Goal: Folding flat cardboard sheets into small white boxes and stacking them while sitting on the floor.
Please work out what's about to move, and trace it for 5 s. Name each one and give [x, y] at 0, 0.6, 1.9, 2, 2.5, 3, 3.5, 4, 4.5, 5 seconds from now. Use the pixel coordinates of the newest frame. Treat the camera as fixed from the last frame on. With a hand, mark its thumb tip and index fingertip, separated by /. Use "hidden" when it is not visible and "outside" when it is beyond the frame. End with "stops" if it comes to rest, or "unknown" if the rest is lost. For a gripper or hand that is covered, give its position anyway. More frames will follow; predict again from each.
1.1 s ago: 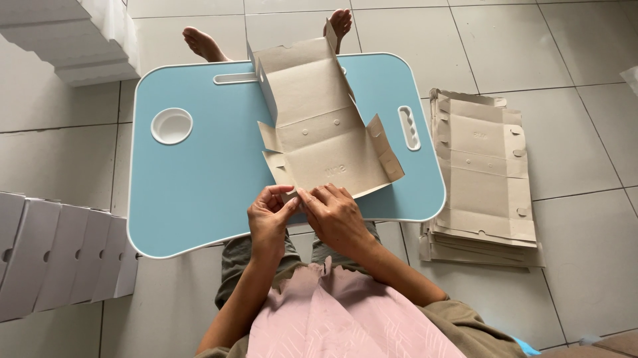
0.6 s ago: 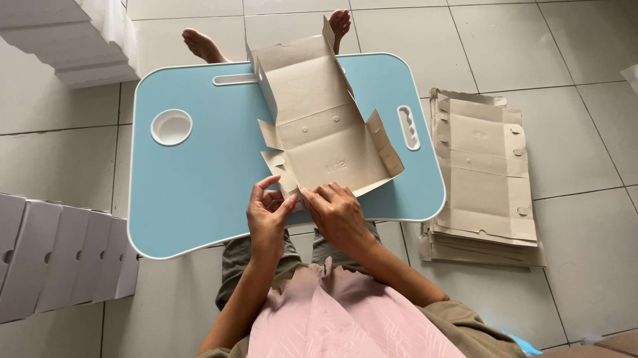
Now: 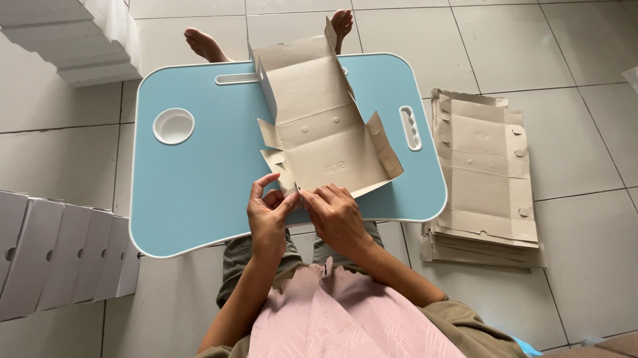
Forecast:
folding cardboard box: [321, 123] [329, 105] [330, 106] [330, 106] [329, 105] [330, 110] [331, 111] [328, 112] [323, 117] [320, 115]
left hand: [299, 194]/[276, 173] [309, 156]/[285, 134] [309, 153]/[297, 141] [309, 154]/[297, 141] [291, 154]/[282, 145] [292, 163]/[289, 163] [295, 166]/[291, 163] [283, 164]/[278, 162] [288, 168]/[282, 167] [285, 172]/[277, 161]
right hand: [305, 199]/[299, 192] [321, 163]/[316, 154] [320, 160]/[316, 148] [320, 161]/[316, 148] [316, 163]/[311, 150] [303, 171]/[301, 160] [301, 174]/[298, 163] [301, 173]/[293, 171] [295, 178]/[285, 161] [305, 150]/[298, 127]

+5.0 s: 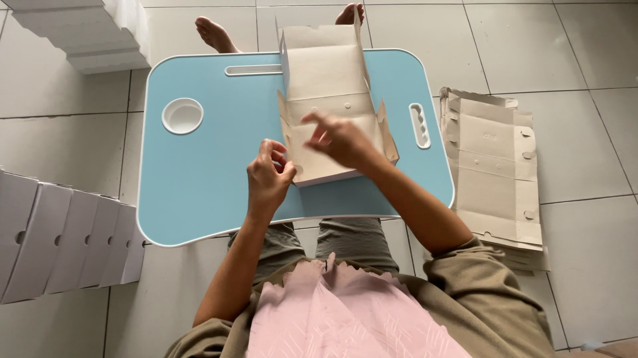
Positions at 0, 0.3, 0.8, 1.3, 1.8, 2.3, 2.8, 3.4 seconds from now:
folding cardboard box: [330, 107] [325, 106] [318, 99] [318, 92] [317, 96] [319, 95] [313, 95] [316, 90]
left hand: [291, 165]/[285, 153] [279, 149]/[278, 134] [362, 83]/[350, 79] [344, 95]/[357, 93] [357, 106]/[361, 100] [352, 105]/[362, 100] [256, 91]/[252, 80] [256, 102]/[266, 93]
right hand: [313, 143]/[307, 119] [388, 81]/[387, 96] [369, 111]/[374, 128] [371, 97]/[372, 105] [368, 94]/[368, 107] [367, 94]/[368, 80] [359, 94]/[361, 78] [279, 94]/[274, 99]

